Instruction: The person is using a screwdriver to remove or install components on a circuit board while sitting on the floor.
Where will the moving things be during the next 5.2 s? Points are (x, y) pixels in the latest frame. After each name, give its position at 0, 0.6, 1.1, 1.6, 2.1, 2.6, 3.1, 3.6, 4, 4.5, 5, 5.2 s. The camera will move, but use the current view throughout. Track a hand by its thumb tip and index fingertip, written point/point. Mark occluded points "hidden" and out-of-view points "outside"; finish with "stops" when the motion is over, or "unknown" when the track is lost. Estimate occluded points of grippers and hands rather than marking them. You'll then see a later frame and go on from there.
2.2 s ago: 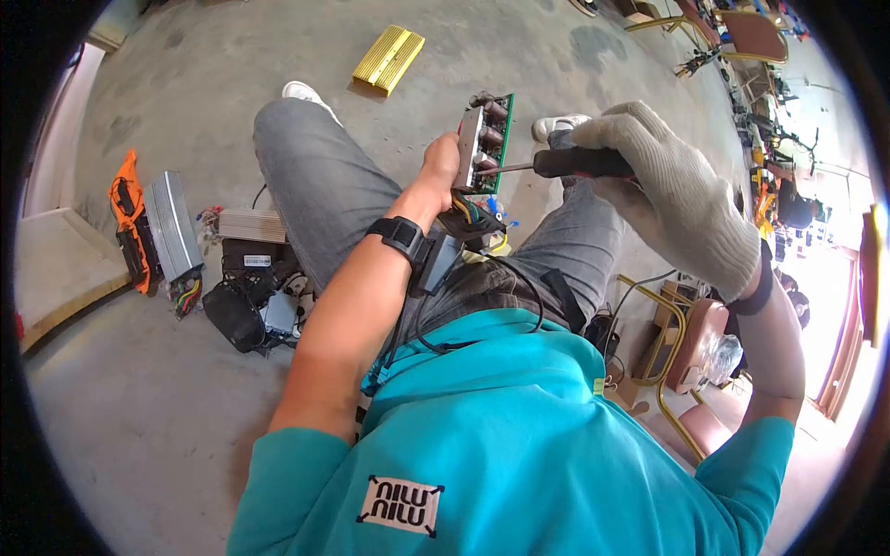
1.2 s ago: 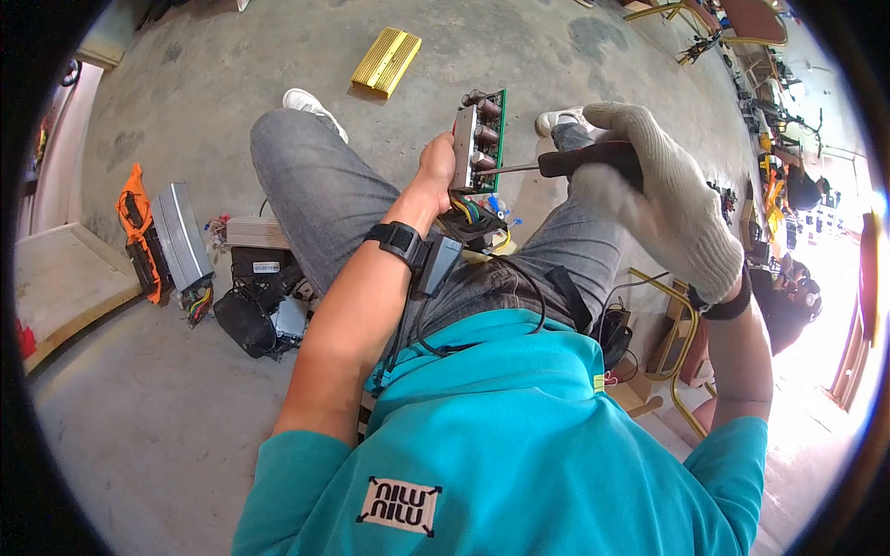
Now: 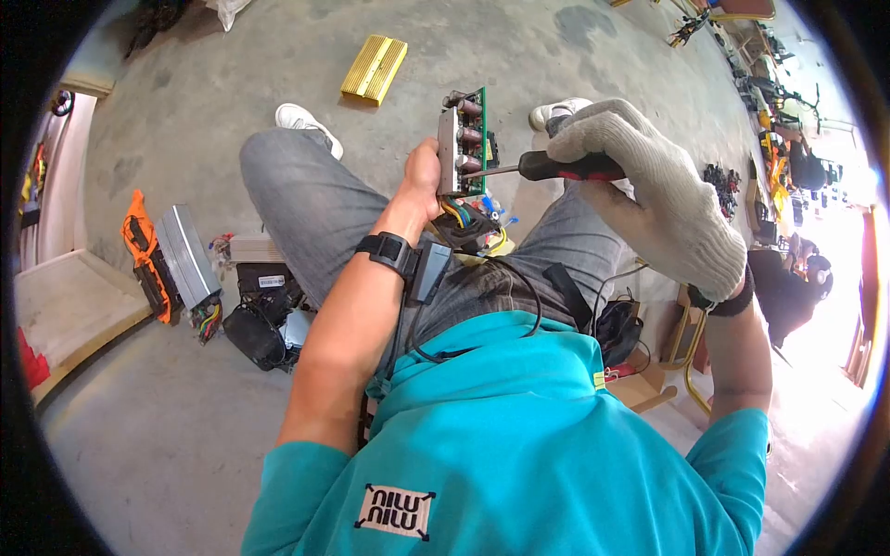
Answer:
right hand: (585, 184)/(569, 146) (596, 167)/(582, 134) (588, 169)/(573, 134) (579, 166)/(572, 131) (595, 167)/(573, 126) (590, 169)/(579, 126) (585, 161)/(573, 115) (603, 167)/(579, 141) (612, 172)/(599, 145) (618, 177)/(606, 152) (618, 190)/(608, 166) (606, 194)/(596, 168)

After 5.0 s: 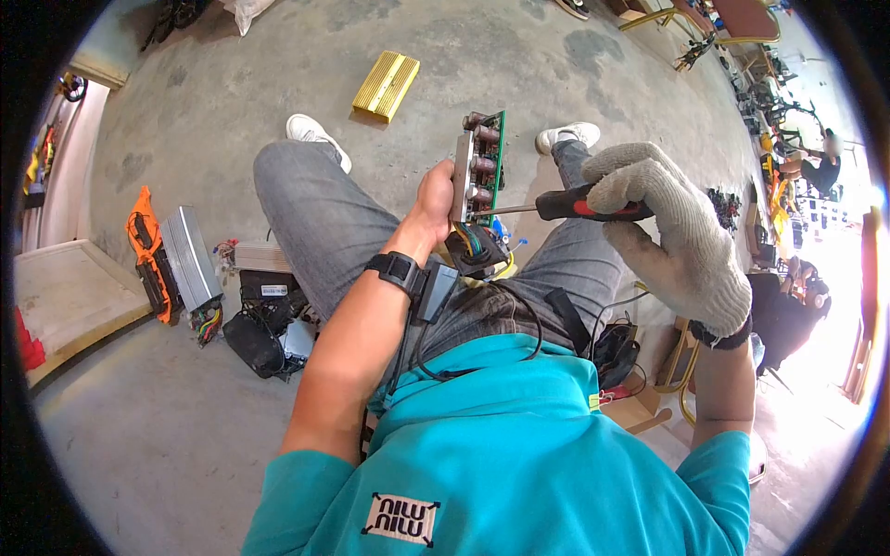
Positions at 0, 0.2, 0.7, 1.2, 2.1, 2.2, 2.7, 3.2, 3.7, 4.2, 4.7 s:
black and red screwdriver: (558, 204) (555, 204) (543, 200) (535, 199) (539, 216) stops
right hand: (623, 225)/(615, 204) (611, 228)/(604, 205) (609, 214)/(595, 197) (590, 214)/(575, 189) (581, 242)/(571, 177) (579, 241)/(562, 180) (588, 232)/(586, 168) (579, 238)/(577, 182) (589, 230)/(586, 170) (582, 233)/(582, 165) (578, 235)/(574, 178)

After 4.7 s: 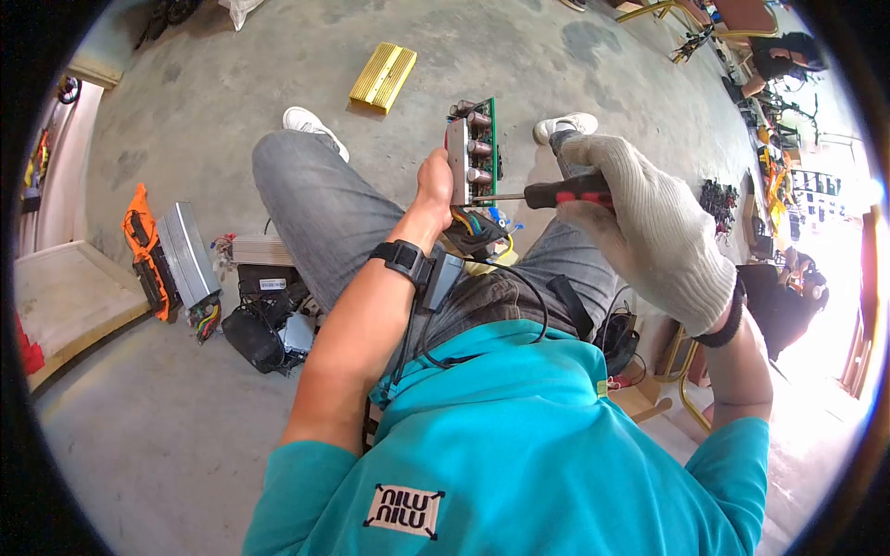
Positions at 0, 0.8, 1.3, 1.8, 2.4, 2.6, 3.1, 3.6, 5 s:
right hand: (580, 214)/(575, 157) (597, 225)/(578, 186) (595, 229)/(575, 197) (602, 235)/(580, 185) (595, 239)/(571, 199) (585, 216)/(579, 167) (592, 224)/(592, 157) (591, 203)/(576, 147) (592, 218)/(569, 158)

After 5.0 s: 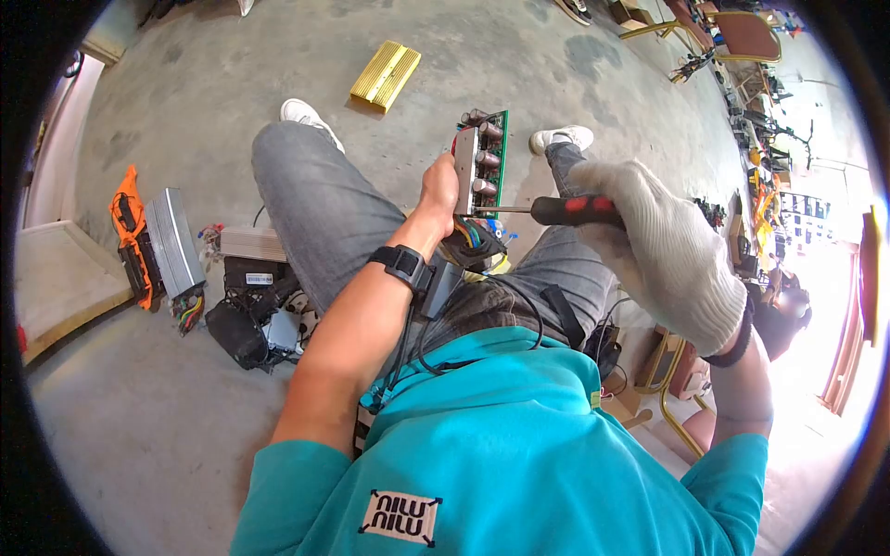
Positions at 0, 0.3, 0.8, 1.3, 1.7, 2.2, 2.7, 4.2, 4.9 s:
right hand: (601, 238)/(587, 181) (597, 244)/(585, 185) (597, 235)/(588, 178) (603, 235)/(597, 179) (600, 241)/(594, 172) (606, 250)/(593, 187) (592, 248)/(586, 181) (589, 230)/(590, 162) (591, 217)/(602, 168)

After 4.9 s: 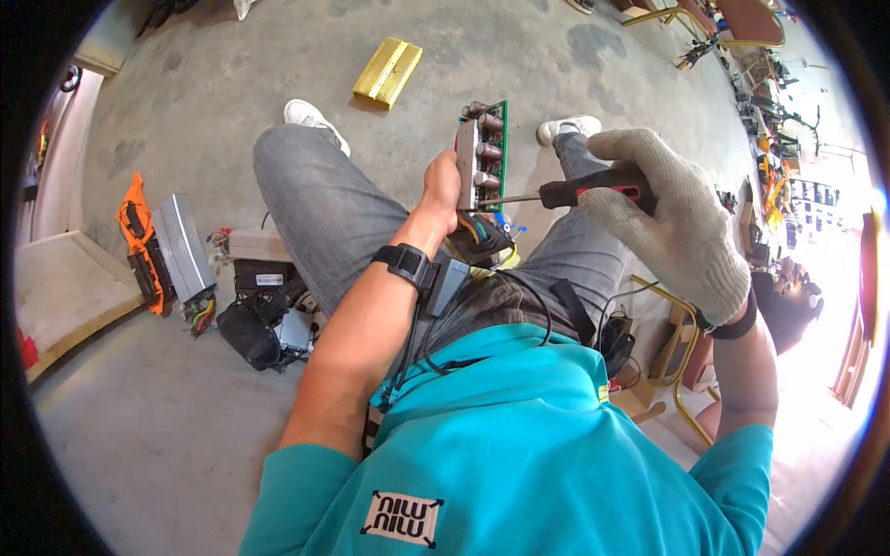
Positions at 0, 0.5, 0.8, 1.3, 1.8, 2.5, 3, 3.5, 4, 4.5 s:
green circuit board with heat sink and wires: (483, 160) (474, 167) (471, 174) (465, 176) (469, 170) (482, 165) (479, 164) (490, 159) (492, 165) (497, 174)
black and red screwdriver: (560, 193) (594, 161) (594, 159) (597, 171) (607, 134) (512, 170) (506, 171) (516, 170) (520, 177) (526, 187)
left hand: (459, 153)/(489, 153) (456, 163)/(477, 163) (455, 168)/(474, 168) (449, 166)/(467, 175) (447, 163)/(467, 164) (454, 165)/(484, 167) (445, 159)/(461, 159) (491, 200)/(486, 182) (495, 207)/(488, 189) (489, 185)/(496, 186)
right hand: (595, 205)/(605, 153) (633, 168)/(635, 134) (634, 169)/(632, 138) (636, 175)/(635, 153) (615, 155)/(599, 162) (503, 206)/(511, 180) (500, 208)/(506, 182) (511, 209)/(515, 193) (515, 219)/(519, 195) (522, 228)/(525, 201)

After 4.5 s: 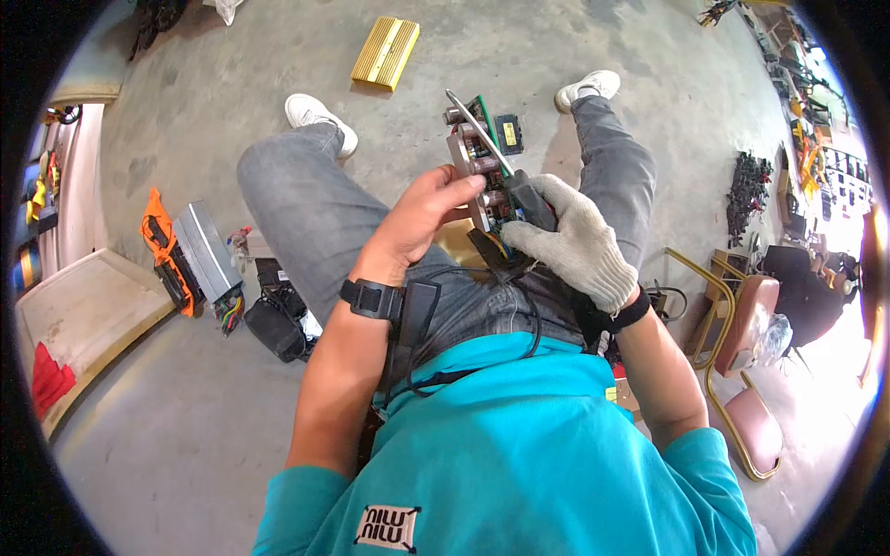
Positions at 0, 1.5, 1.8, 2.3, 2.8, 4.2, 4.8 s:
green circuit board with heat sink and wires: (481, 167) (494, 175) (497, 173) stops
black and red screwdriver: (515, 181) (585, 245) (580, 245) (570, 250) (546, 260) (560, 254) (551, 266)
left hand: (472, 182)/(485, 179) (496, 185)/(499, 186) (494, 188)/(502, 179) stops
right hand: (510, 230)/(517, 195) (624, 273)/(625, 229) (622, 270)/(618, 229) (616, 275)/(604, 244) (603, 293)/(578, 288) (612, 276)/(597, 202) (591, 287)/(561, 234)

